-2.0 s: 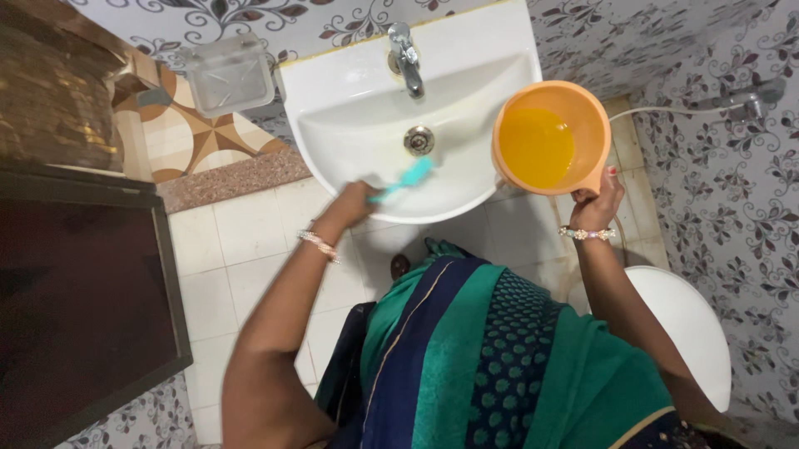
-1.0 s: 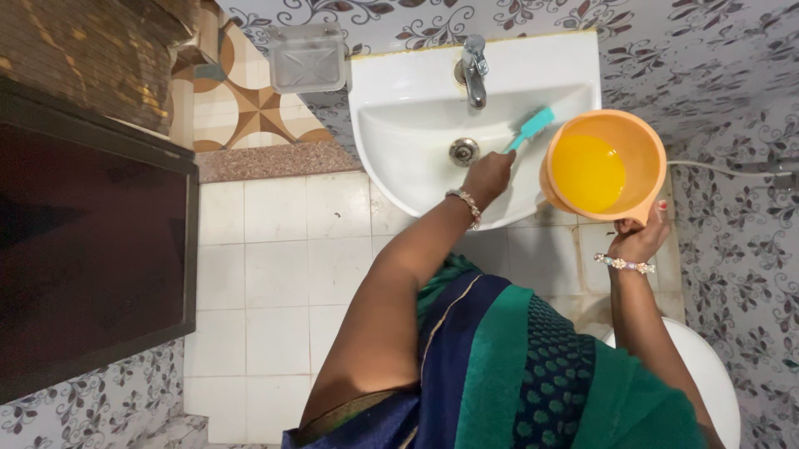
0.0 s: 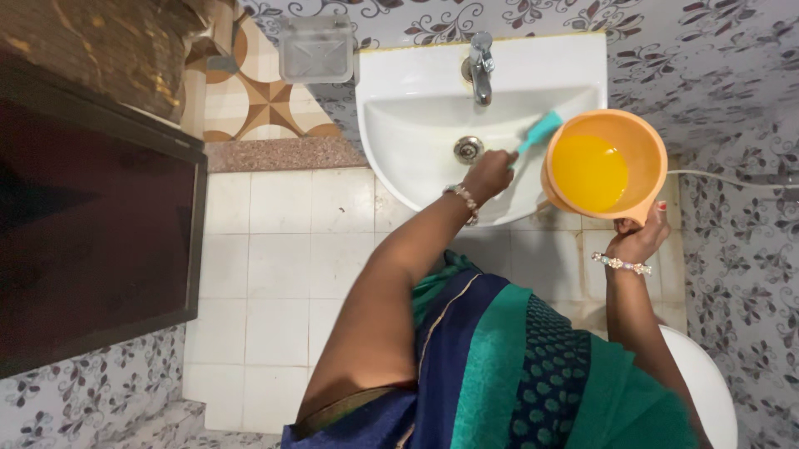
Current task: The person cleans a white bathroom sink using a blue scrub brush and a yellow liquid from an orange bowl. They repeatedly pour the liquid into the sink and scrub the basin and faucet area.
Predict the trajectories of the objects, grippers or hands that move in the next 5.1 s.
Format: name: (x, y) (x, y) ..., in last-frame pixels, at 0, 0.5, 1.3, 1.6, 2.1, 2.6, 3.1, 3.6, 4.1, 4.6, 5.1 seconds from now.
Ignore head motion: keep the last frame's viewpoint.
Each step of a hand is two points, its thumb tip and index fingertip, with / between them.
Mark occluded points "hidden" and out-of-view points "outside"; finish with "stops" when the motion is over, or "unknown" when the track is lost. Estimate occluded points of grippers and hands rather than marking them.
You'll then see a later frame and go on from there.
turquoise scrub brush: (533, 137) (510, 164) (478, 146) (481, 149) (498, 181) (435, 148) (463, 177) (456, 177) (438, 169) (461, 182) (469, 143)
left hand: (507, 171)/(513, 165) (479, 186)/(483, 181) (461, 178)/(470, 170) (463, 176)/(474, 169) (466, 202)/(470, 191) (429, 178)/(431, 174) (446, 198)/(449, 198) (450, 196)/(454, 189) (441, 182)/(440, 185) (450, 197)/(449, 196) (461, 162)/(460, 166)
right hand: (665, 204)/(639, 213) (666, 202)/(636, 212) (667, 208)/(638, 215) (665, 209)/(637, 218) (667, 204)/(639, 215) (664, 203)/(634, 213) (659, 200)/(632, 207) (655, 191)/(626, 196) (656, 193)/(628, 203) (659, 196)/(637, 199) (679, 203)/(647, 210)

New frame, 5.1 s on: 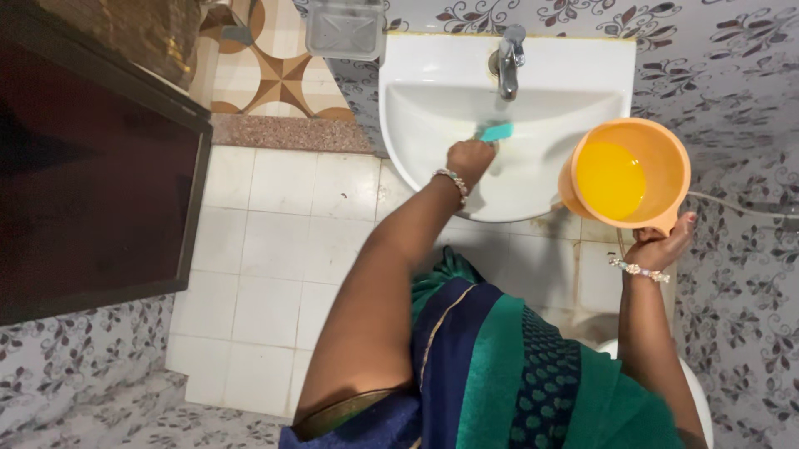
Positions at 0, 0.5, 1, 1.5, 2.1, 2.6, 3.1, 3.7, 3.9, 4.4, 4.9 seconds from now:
turquoise scrub brush: (492, 135) (424, 112) (551, 129) (426, 112) (533, 143) (405, 104) (477, 151) (415, 119) (446, 169) (455, 178) (406, 121)
orange plastic mug: (628, 173) (633, 171) (629, 173) (623, 165) (623, 161) (613, 160) (613, 161) (614, 158) (612, 157) (617, 161) (579, 157)
left hand: (482, 154)/(480, 157) (420, 146)/(423, 146) (518, 152)/(519, 155) (408, 133)/(411, 132) (504, 155)/(508, 157) (392, 134)/(397, 136) (460, 152)/(461, 154) (399, 143)/(403, 145) (428, 176)/(428, 173) (432, 183)/(434, 177) (391, 143)/(394, 146)
right hand: (698, 216)/(664, 221) (704, 213)/(670, 215) (698, 217)/(665, 219) (694, 203)/(663, 213) (696, 201)/(665, 206) (694, 196)/(666, 207) (692, 194)/(670, 197) (695, 193)/(669, 202) (694, 189)/(670, 193) (696, 193)/(665, 200) (645, 170)/(639, 177)

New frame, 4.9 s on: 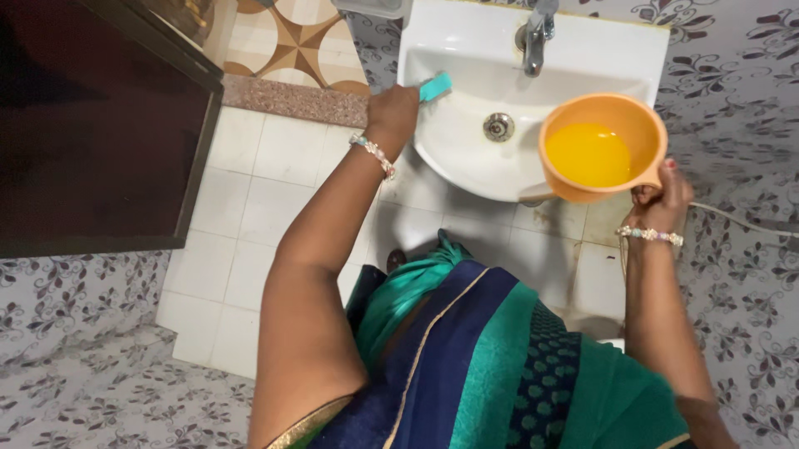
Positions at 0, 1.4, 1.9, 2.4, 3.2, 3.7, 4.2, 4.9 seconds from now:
turquoise scrub brush: (429, 90) (457, 143) (478, 146) (479, 140) (478, 124) (450, 84) (569, 122) (545, 161)
orange plastic mug: (603, 145) (549, 138) (643, 144) stops
left hand: (411, 112)/(414, 115) (437, 151)/(439, 151) (456, 145)/(456, 147) (454, 142)/(457, 139) (457, 127)/(456, 130) (432, 98)/(434, 101) (541, 141)/(548, 142) (510, 170)/(518, 169)
right hand: (669, 163)/(662, 170) (613, 141)/(609, 151) (709, 168)/(701, 164) (715, 175)/(702, 179) (711, 182)/(691, 190) (713, 185)/(691, 196) (706, 184)/(687, 193) (713, 177)/(690, 190)

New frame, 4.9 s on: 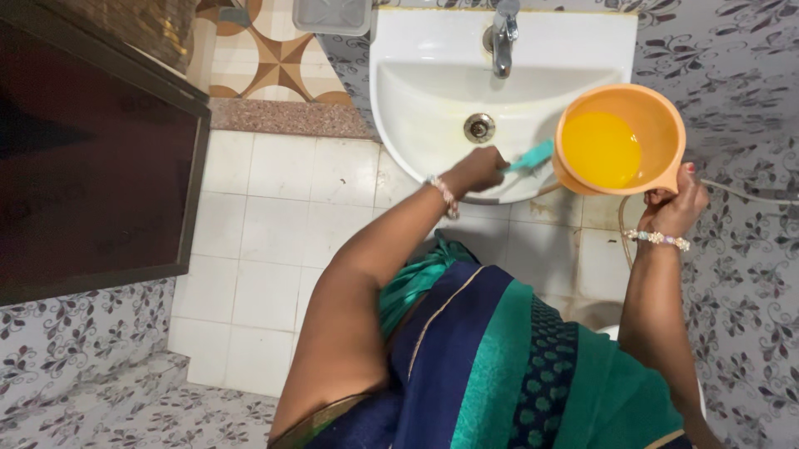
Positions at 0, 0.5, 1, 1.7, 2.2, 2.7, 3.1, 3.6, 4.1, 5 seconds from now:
turquoise scrub brush: (524, 162) (495, 127) (459, 164) (402, 97) (405, 117) (471, 111) (420, 93) (436, 111) (405, 88) (433, 159)
left hand: (491, 174)/(499, 172) (479, 151)/(484, 151) (436, 176)/(438, 175) (385, 132)/(389, 134) (380, 137)/(383, 137) (463, 130)/(462, 131) (404, 114)/(407, 113) (430, 136)/(432, 137) (387, 113)/(391, 111) (411, 172)/(415, 165)

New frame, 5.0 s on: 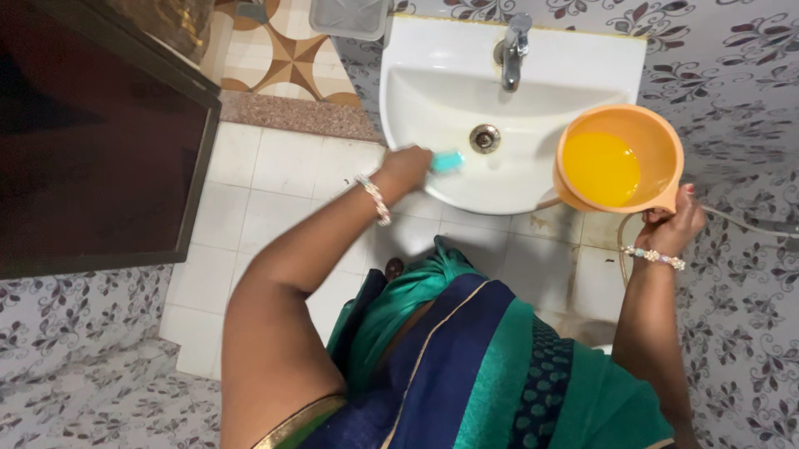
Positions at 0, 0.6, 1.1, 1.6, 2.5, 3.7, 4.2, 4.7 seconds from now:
turquoise scrub brush: (441, 162) (461, 172) (508, 185) (487, 184) (471, 169) (458, 144) (480, 147) (481, 147)
left hand: (418, 174)/(422, 167) (436, 178)/(440, 174) (475, 203)/(487, 196) (456, 194)/(457, 188) (445, 181)/(447, 175) (444, 156)/(445, 159) (451, 160)/(455, 162) (459, 165)/(460, 167)

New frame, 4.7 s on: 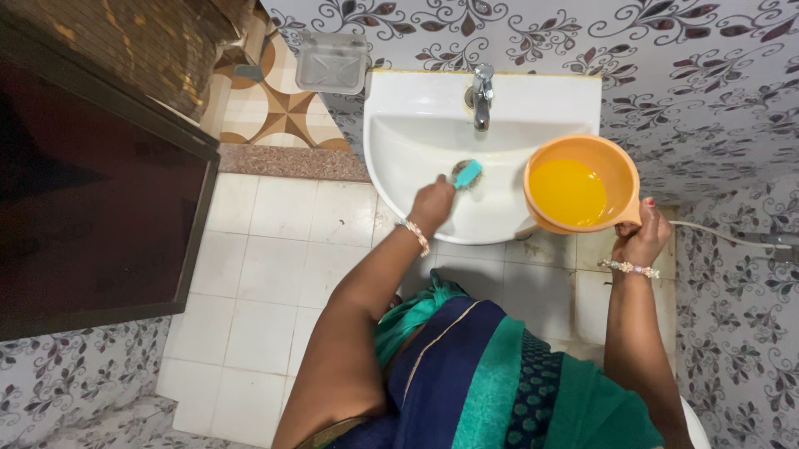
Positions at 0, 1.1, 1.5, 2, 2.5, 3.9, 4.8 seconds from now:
turquoise scrub brush: (462, 178) (431, 161) (508, 167) (465, 198) (449, 205) (532, 175) (463, 214)
orange plastic mug: (581, 183) (576, 184) (573, 181) (574, 176) (578, 179) (601, 219) (572, 178)
left hand: (443, 197)/(444, 199) (410, 177)/(414, 176) (488, 184)/(491, 183) (450, 206)/(456, 201) (433, 204)/(437, 199) (507, 192)/(509, 181) (473, 256)/(458, 250)
right hand: (649, 200)/(636, 217) (642, 202)/(629, 217) (637, 202)/(626, 215) (640, 196)/(629, 212) (643, 200)/(628, 220) (670, 264)/(646, 268) (638, 199)/(623, 206)

